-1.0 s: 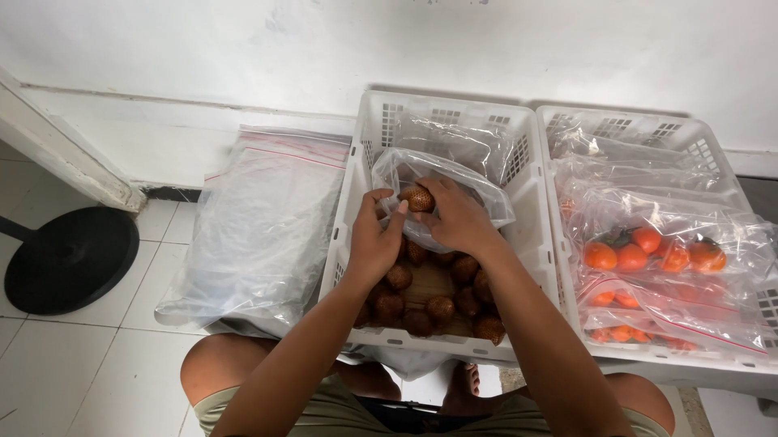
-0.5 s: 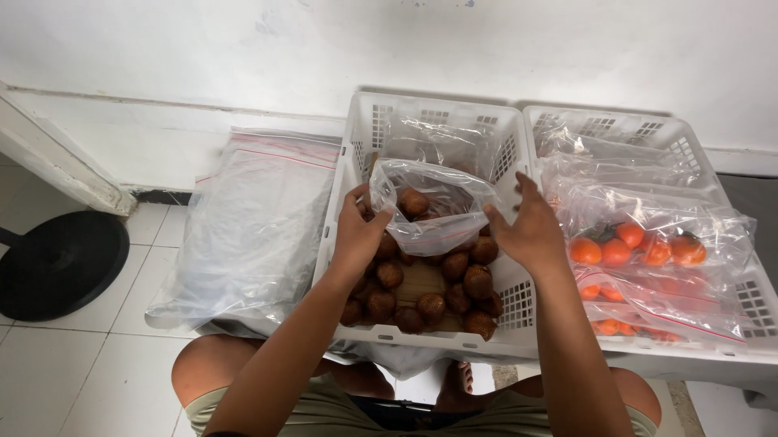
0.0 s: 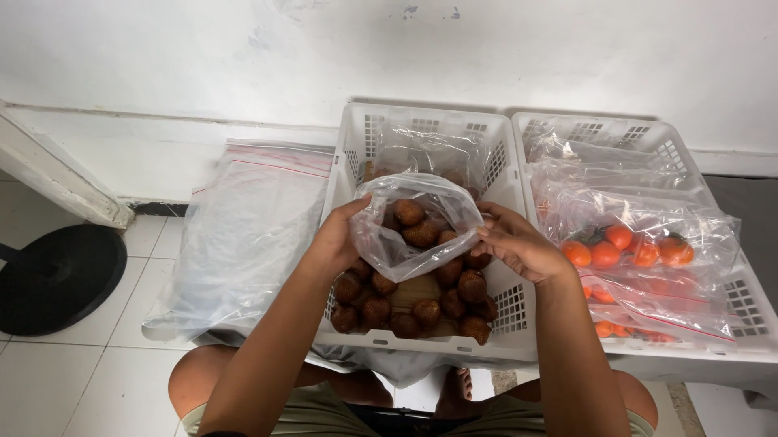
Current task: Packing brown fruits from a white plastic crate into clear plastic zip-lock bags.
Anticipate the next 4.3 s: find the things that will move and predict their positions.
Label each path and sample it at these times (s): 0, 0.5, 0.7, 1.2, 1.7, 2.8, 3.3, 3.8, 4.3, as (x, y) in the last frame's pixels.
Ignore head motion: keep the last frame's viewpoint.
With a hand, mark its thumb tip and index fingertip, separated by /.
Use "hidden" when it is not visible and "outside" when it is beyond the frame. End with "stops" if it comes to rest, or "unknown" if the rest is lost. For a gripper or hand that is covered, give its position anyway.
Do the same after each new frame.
clear zip-lock bag with brown fruits: (417, 227) (440, 229) (439, 231) (438, 248) (431, 248) (429, 245) (430, 243) (440, 238) (442, 238)
left hand: (371, 199)/(380, 205) (349, 207)/(347, 194) (344, 213)/(345, 199) (354, 251)/(374, 239) (344, 229)/(349, 222) (338, 222)/(343, 219) (324, 229)/(327, 222) (333, 216)/(337, 184) (330, 201)/(345, 216)
right hand: (481, 230)/(468, 206) (539, 215)/(544, 185) (545, 215)/(555, 195) (522, 223)/(513, 213) (525, 235)/(531, 243) (536, 237)/(542, 226) (548, 236)/(555, 216) (578, 212)/(564, 200) (560, 207)/(544, 228)

